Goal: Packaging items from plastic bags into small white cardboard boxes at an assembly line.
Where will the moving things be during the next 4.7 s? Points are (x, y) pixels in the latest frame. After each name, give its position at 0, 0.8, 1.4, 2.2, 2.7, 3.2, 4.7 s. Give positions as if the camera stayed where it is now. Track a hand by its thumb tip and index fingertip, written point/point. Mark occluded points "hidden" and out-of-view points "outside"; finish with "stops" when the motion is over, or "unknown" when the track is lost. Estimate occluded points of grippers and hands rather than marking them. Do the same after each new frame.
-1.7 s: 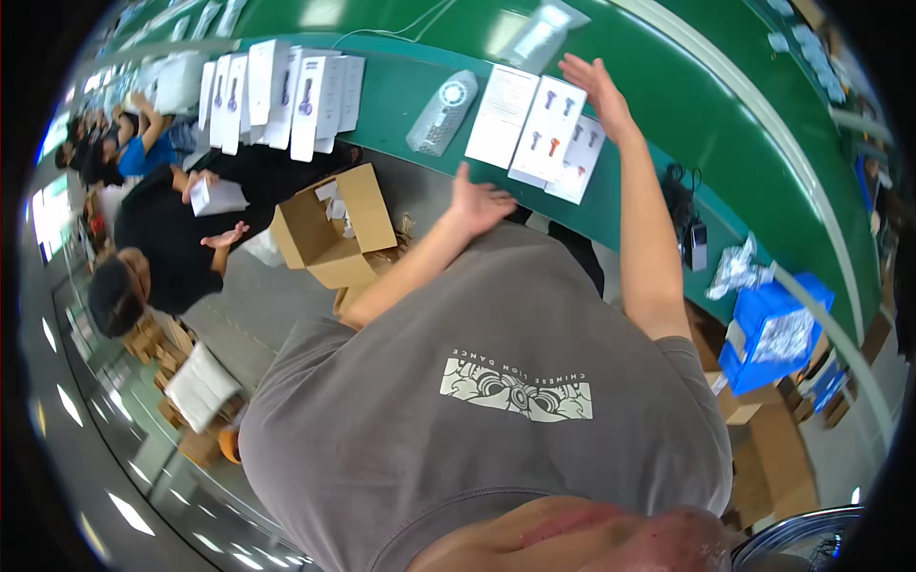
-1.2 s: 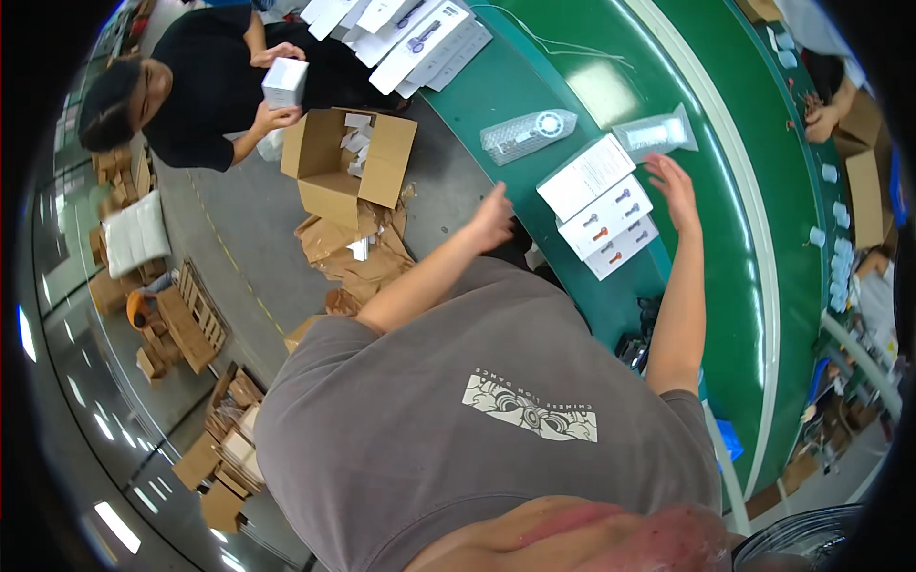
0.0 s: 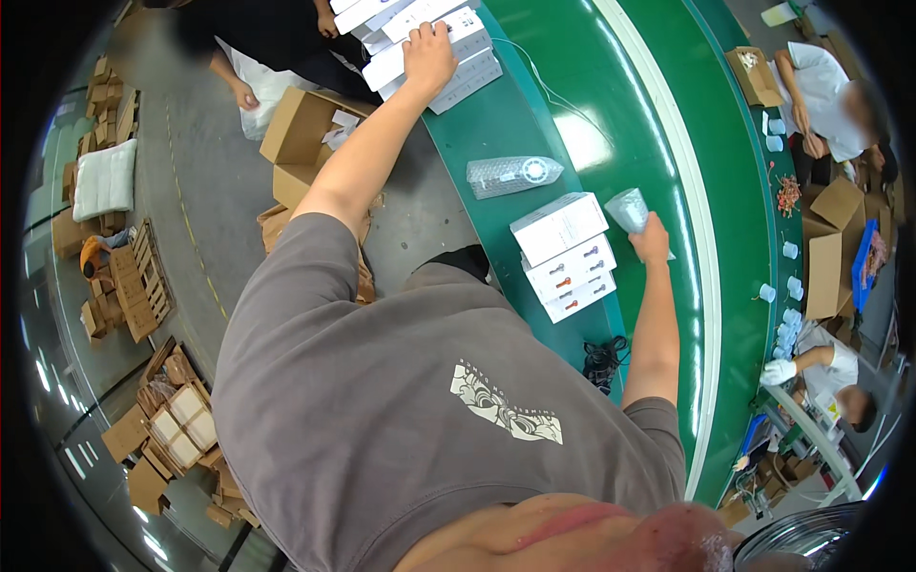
white product box: (422, 50) (442, 211) (516, 225) (545, 355) (531, 356) (560, 391) (563, 425)
bubble-wrapped handheld fan: (633, 217) (597, 321) (526, 341) (628, 383) (598, 395) (600, 409) hidden
small clear accessory packet: hidden hidden hidden hidden hidden (619, 415) (609, 433)
left hand: (455, 54)/(443, 28) (510, 180)/(487, 190) (506, 250)/(508, 210) (564, 335)/(593, 303) (582, 349)/(595, 334) (612, 401)/(621, 375) (615, 429)/(626, 397)
right hand: (635, 231)/(649, 215) (586, 334)/(618, 228) (531, 337)/(565, 298) (646, 379)/(661, 362) (577, 405)/(586, 391) (598, 407)/(608, 410) (620, 425)/(624, 428)

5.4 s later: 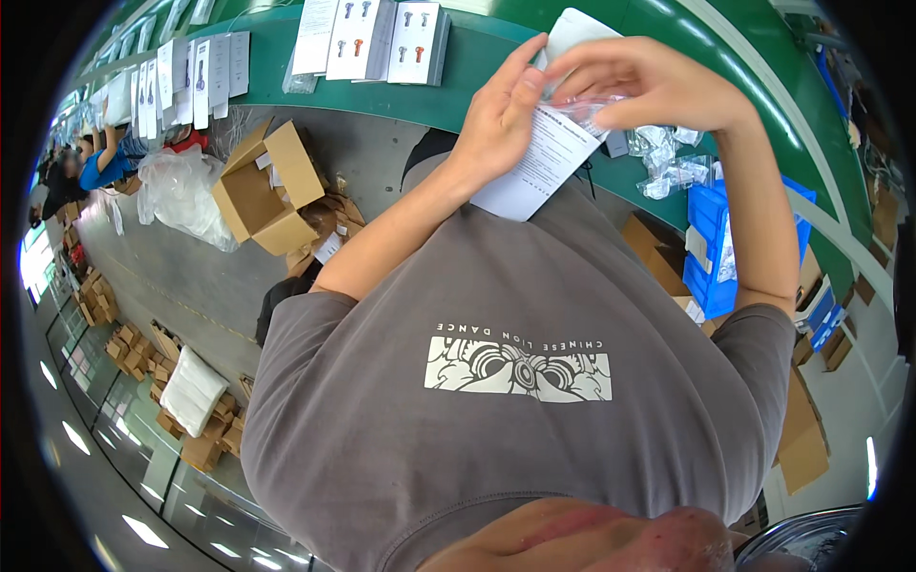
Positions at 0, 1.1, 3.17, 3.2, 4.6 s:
white product box: (541, 154) (566, 136) (480, 144) (475, 140) (401, 24)
left hand: (544, 77)/(546, 46) (542, 119)/(547, 88) (509, 118)/(492, 78) (508, 114)/(490, 75) (347, 48)/(339, 28)
right hand: (595, 118)/(591, 109) (576, 66)/(578, 56) (516, 97)/(509, 90) (513, 97)/(505, 89) (443, 46)/(458, 41)

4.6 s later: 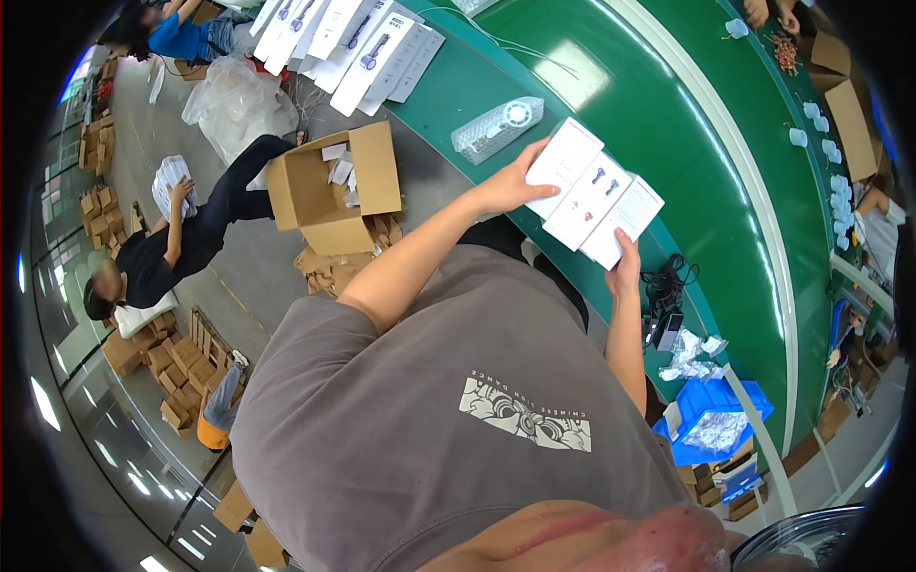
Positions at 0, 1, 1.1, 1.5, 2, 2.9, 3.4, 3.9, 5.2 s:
white product box: (338, 29) (310, 24) (309, 15) (367, 110) (454, 240) (543, 347) (567, 309) (653, 352) (658, 397)
bubble-wrapped handheld fan: hidden (514, 4) (520, 6) (546, 18) (539, 264) (580, 283) (535, 268) (619, 305) hidden
small clear accessory packet: hidden hidden hidden hidden hidden hidden hidden (673, 333) (671, 372)
left hand: (560, 186)/(552, 142) (355, 29)/(325, 22) (357, 24)/(328, 18) (397, 72)/(399, 90) (476, 214)/(473, 153) (555, 269)/(567, 236) (524, 250)/(537, 215) (625, 291)/(632, 253) (671, 342)/(678, 316)
right hand: (617, 227)/(619, 213) (529, 8)/outside (530, 10)/outside (533, 42)/(514, 5) (526, 275)/(537, 224) (587, 298)/(605, 270) (613, 298)/(617, 283) (672, 339)/(684, 328) (664, 390)/(663, 368)

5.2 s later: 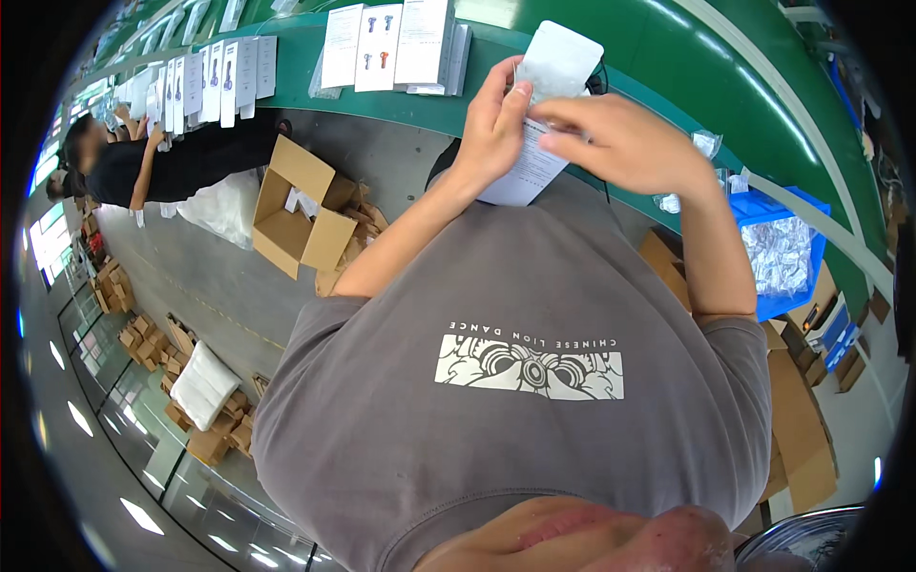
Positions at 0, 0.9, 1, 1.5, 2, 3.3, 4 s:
white product box: (532, 143) (525, 140) (529, 140) (523, 121) (543, 133) (535, 153) (525, 138)
small clear accessory packet: (551, 114) (525, 84) (528, 83) (524, 62) hidden hidden hidden
left hand: (528, 84)/(529, 63) (509, 90)/(494, 70) (511, 87)/(497, 67) (508, 67)/(486, 49) (541, 105)/(536, 83) (549, 127)/(529, 82) (528, 147)/(502, 104)
right hand: (552, 138)/(547, 122) (541, 97)/(553, 100) (539, 108)/(556, 114) (545, 114)/(539, 88) (601, 86)/(591, 72) (564, 115)/(555, 105) (551, 126)/(540, 90)

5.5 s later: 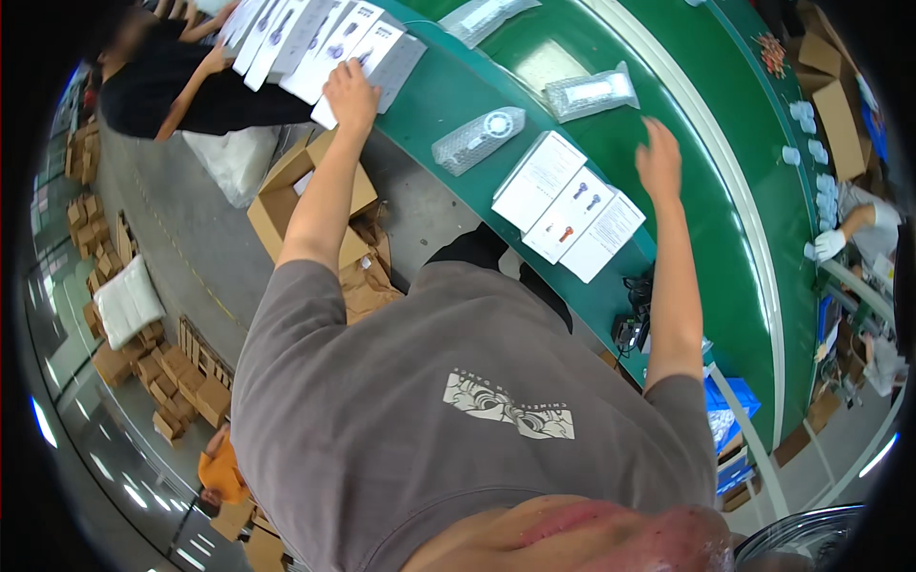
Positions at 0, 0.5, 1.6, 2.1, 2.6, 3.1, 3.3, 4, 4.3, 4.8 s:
white product box: (361, 69) (443, 191) (653, 449) (691, 437) (693, 419) (706, 437) (698, 438) (687, 441) (686, 452) (671, 408)
bubble-wrapped handheld fan: (590, 94) (632, 112) (714, 357) (703, 374) (702, 364) (701, 354) (692, 354) (687, 361) (675, 387) (656, 344)
left hand: (381, 83)/(358, 61) (431, 181)/(415, 167) (637, 357)/(649, 302) (654, 366)/(676, 324) (668, 356)/(685, 323) (684, 359)/(692, 328) (681, 358)/(685, 328) (671, 363)/(680, 329) (667, 374)/(685, 339) (649, 349)/(666, 318)
right hand: (648, 148)/(649, 124) (619, 121)/(616, 95) (748, 338)/(755, 321) (733, 350)/(738, 346) (694, 368)/(714, 355) (677, 383)/(691, 353) (675, 374)/(693, 348) (700, 383)/(718, 374) (680, 385)/(677, 370) (662, 346)/(673, 344)

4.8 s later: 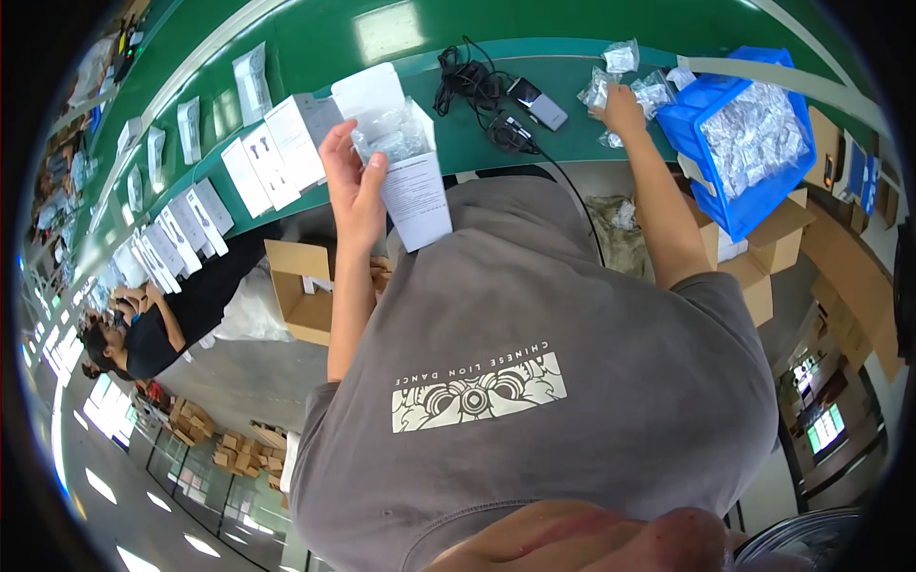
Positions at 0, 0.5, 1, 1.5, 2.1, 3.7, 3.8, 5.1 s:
white product box: (404, 174) (447, 171) (452, 187) (456, 190) (438, 187) (451, 191) (449, 191) (401, 115)
bubble-wrapped handheld fan: (389, 136) (440, 128) hidden hidden hidden hidden hidden hidden
small clear accessory packet: (598, 92) (590, 46) (449, 140) (458, 154) (435, 155) hidden hidden hidden
left hand: (382, 150)/(351, 115) (442, 150)/(403, 108) (456, 170)/(420, 114) (464, 181)/(427, 117) (438, 192)/(410, 143) (458, 170)/(419, 138) (456, 169)/(418, 136) (217, 150)/(222, 147)
right hand: (601, 99)/(610, 84) (609, 58)/(605, 45) (454, 146)/(456, 133) (462, 146)/(457, 138) (472, 144)/(457, 147) (464, 164)/(451, 158) (463, 167)/(449, 161) (396, 76)/(409, 74)

